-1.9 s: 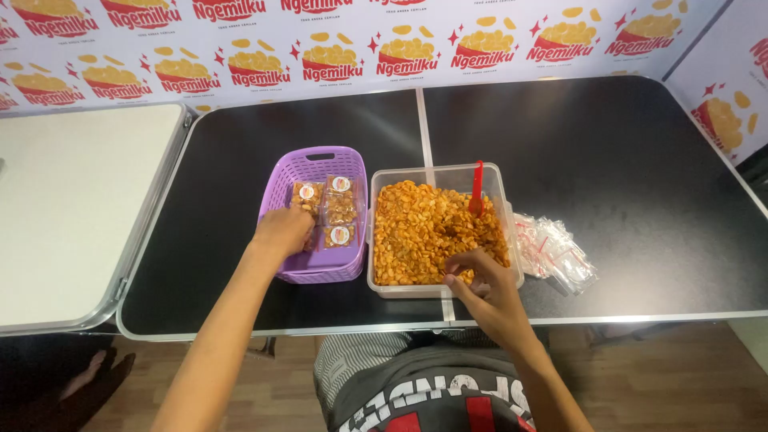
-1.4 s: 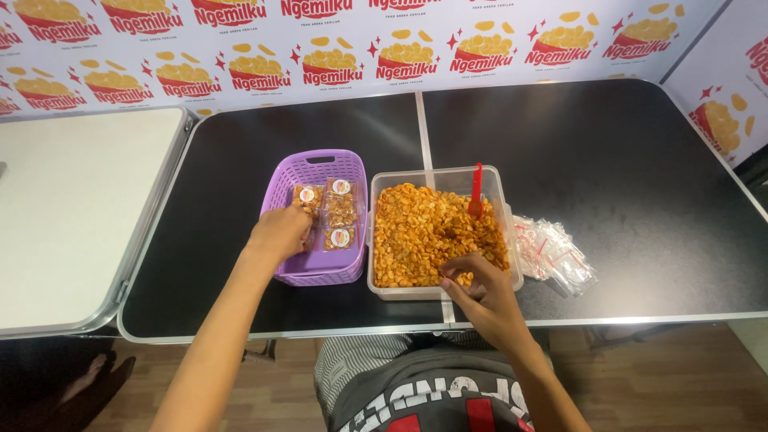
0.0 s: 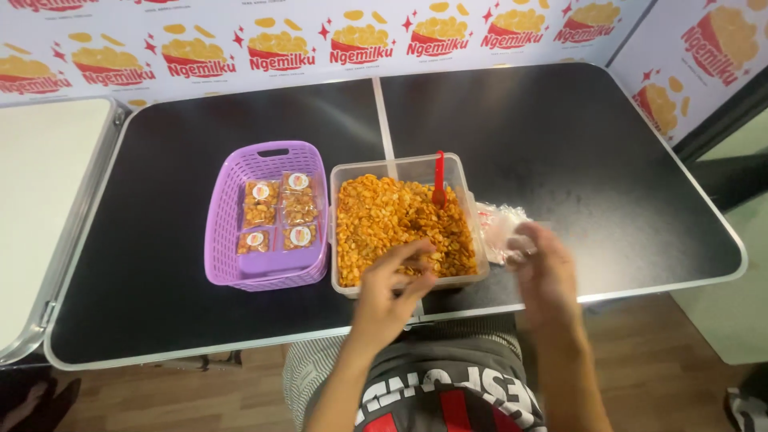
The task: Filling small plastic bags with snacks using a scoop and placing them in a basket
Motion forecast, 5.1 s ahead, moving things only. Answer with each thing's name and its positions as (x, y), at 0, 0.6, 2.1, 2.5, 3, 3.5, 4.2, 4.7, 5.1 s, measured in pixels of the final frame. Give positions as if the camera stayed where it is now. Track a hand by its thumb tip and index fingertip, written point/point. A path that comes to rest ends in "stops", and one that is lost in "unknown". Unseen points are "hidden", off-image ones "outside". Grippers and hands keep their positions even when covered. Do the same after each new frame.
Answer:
red plastic scoop: (439, 182) (439, 182) (439, 182) (439, 182) (438, 185) (435, 183) (425, 196) (428, 185) (425, 178)
small clear zip bag: (521, 244) (429, 235) (404, 230) (393, 232) (381, 234) (379, 236) (376, 233) (370, 230) (375, 218)
left hand: (442, 274)/(436, 244) (415, 237)/(406, 239) (407, 250)/(419, 234) (405, 241)/(405, 220) (400, 242)/(388, 213) (397, 240)/(383, 212) (395, 237)/(381, 210) (386, 231)/(372, 207) (395, 224)/(373, 199)
right hand: (541, 234)/(526, 228) (428, 255)/(443, 204) (414, 241)/(413, 246) (411, 245)/(397, 238) (444, 174)/(442, 175) (455, 173)/(441, 163) (422, 197)/(436, 198) (422, 182)/(422, 185) (430, 174)/(430, 179)

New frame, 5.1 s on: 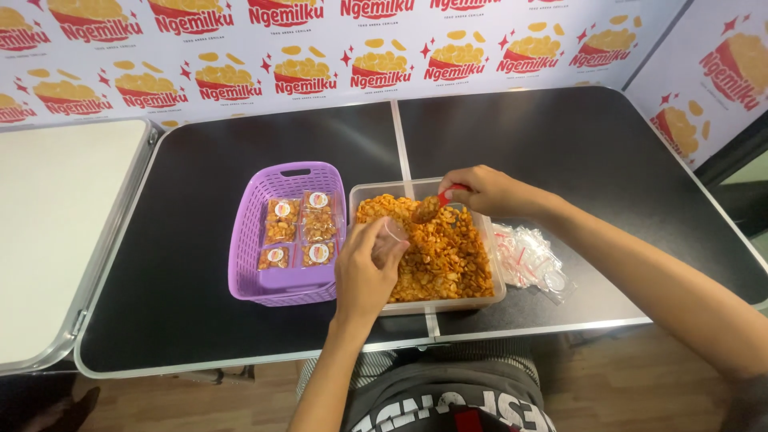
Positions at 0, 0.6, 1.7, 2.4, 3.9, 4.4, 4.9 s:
red plastic scoop: (439, 200) (427, 204) (432, 214) (448, 190) (427, 193) (418, 207) (408, 207)
small clear zip bag: (390, 238) (399, 231) (403, 240) (398, 224) (388, 231) (399, 229) (397, 220)
left hand: (409, 244)/(387, 219) (419, 238)/(398, 210) (390, 251)/(393, 230) (408, 234)/(397, 210) (401, 234)/(381, 209) (419, 243)/(395, 209) (409, 226)/(394, 200)
right hand: (444, 195)/(444, 200) (424, 201)/(423, 205) (445, 203)/(443, 206) (470, 190)/(465, 187) (432, 186)/(430, 194) (418, 199)/(419, 207) (408, 207)/(423, 202)

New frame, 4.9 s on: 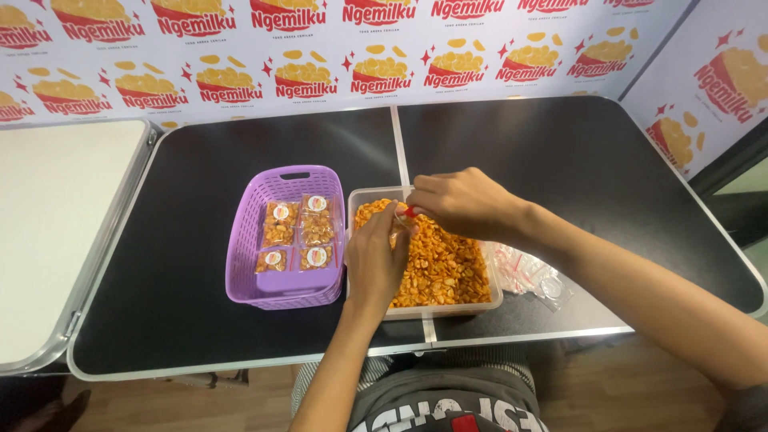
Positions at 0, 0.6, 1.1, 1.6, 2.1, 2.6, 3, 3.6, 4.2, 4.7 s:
red plastic scoop: (412, 211) (417, 200) (416, 200) (421, 205) (417, 211) (410, 218) (414, 208) (447, 209) (422, 211) (421, 223)
small clear zip bag: (400, 224) (399, 217) (404, 217) (406, 223) (408, 222) (406, 230) (400, 230) (382, 251) (377, 264) (380, 264)
left hand: (411, 230)/(396, 204) (408, 221)/(412, 194) (405, 217)/(418, 191) (406, 215)/(425, 196) (408, 221)/(428, 209) (401, 227)/(420, 207) (411, 242)/(413, 205) (400, 263)/(387, 234) (397, 266)/(382, 243) (399, 265)/(382, 243)
right hand: (411, 212)/(426, 207) (435, 199)/(441, 199) (429, 195)/(432, 196) (426, 199)/(426, 195) (416, 211)/(428, 203) (415, 207)/(429, 215) (421, 193)/(441, 198) (449, 201)/(460, 200) (426, 202)/(429, 203) (415, 221)/(425, 221)

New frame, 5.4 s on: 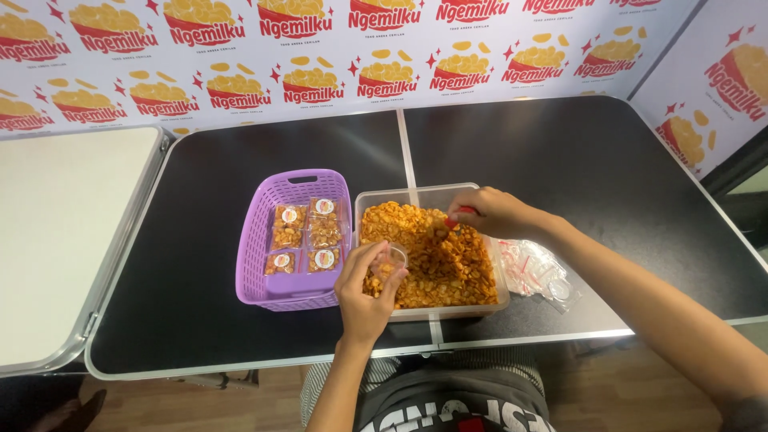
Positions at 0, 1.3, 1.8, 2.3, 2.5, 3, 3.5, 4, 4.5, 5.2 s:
red plastic scoop: (451, 221) (439, 220) (442, 222) (448, 217) (453, 213) (448, 210) (445, 208) (441, 201) (444, 183) (444, 225)
small clear zip bag: (385, 266) (409, 243) (409, 243) (411, 244) (413, 243) (410, 235) (413, 233) (411, 231) (397, 225) (382, 219)
left hand: (405, 266)/(387, 242) (425, 248)/(402, 207) (429, 246)/(406, 207) (422, 248)/(408, 206) (416, 248)/(414, 203) (419, 234)/(416, 217) (423, 236)/(420, 219) (415, 231)/(414, 214) (405, 229)/(405, 208) (398, 233)/(379, 208)
right hand: (449, 219)/(450, 221) (438, 217)/(438, 218) (442, 229)/(441, 218) (452, 223)/(449, 215) (454, 218)/(449, 209) (451, 215)/(443, 205) (441, 208)/(443, 206) (450, 196)/(453, 197) (451, 185)/(447, 175) (448, 228)/(444, 221)

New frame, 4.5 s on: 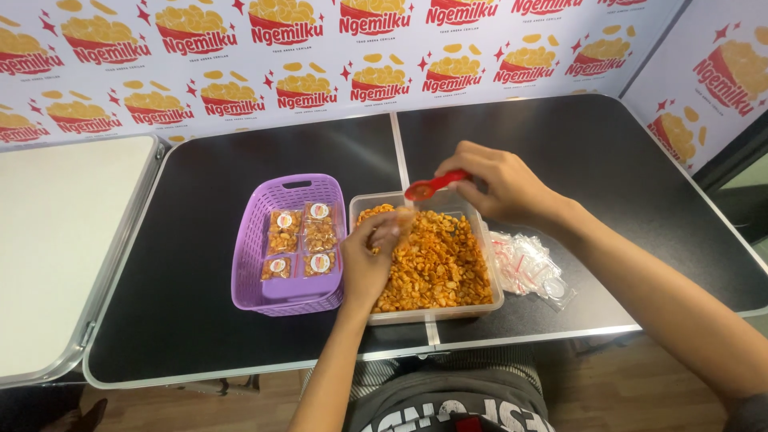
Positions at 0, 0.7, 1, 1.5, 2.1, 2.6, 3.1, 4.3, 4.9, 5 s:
red plastic scoop: (436, 184) (438, 225) (451, 225) (460, 235) (474, 233) (472, 235) (489, 231) stops
small clear zip bag: (391, 227) (376, 221) (380, 223) (380, 227) (379, 236) (381, 235) (404, 222) (407, 246) stops
left hand: (400, 230)/(399, 210) (393, 235)/(374, 210) (389, 234)/(374, 208) (389, 233)/(368, 210) (397, 239)/(373, 208) (396, 241)/(377, 212) (418, 242)/(391, 206) (404, 231)/(406, 228) (398, 236)/(399, 227) (396, 241)/(397, 232)
right hand: (443, 186)/(439, 176) (442, 228)/(438, 221) (457, 225)/(450, 221) (467, 235)/(456, 229) (483, 241)/(475, 227) (480, 237)/(488, 191) (417, 240)/(411, 225) (407, 235)/(405, 237) (410, 234)/(408, 231) (409, 236)/(406, 231)

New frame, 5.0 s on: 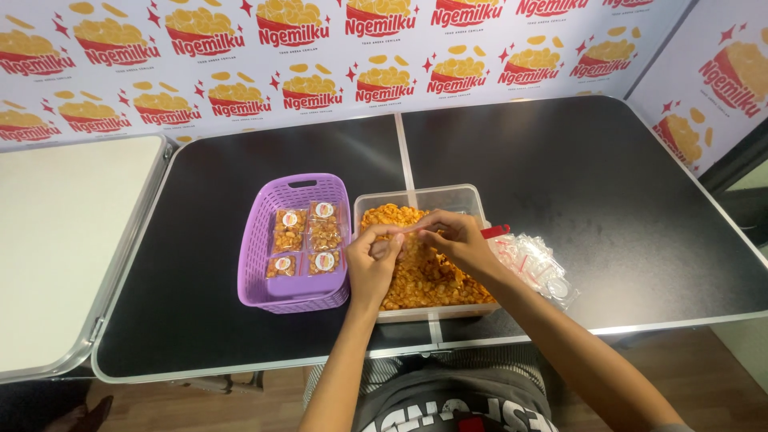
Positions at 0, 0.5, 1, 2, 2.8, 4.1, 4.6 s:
small clear zip bag: (409, 244) (409, 251) (408, 251) (408, 251) (409, 252) (406, 245) (409, 226)
right hand: (414, 236)/(411, 231) (407, 244)/(406, 239) (412, 241)/(416, 242) (410, 242)/(418, 246) (421, 243)/(426, 245) (410, 260)/(406, 251) (415, 246)/(414, 242)

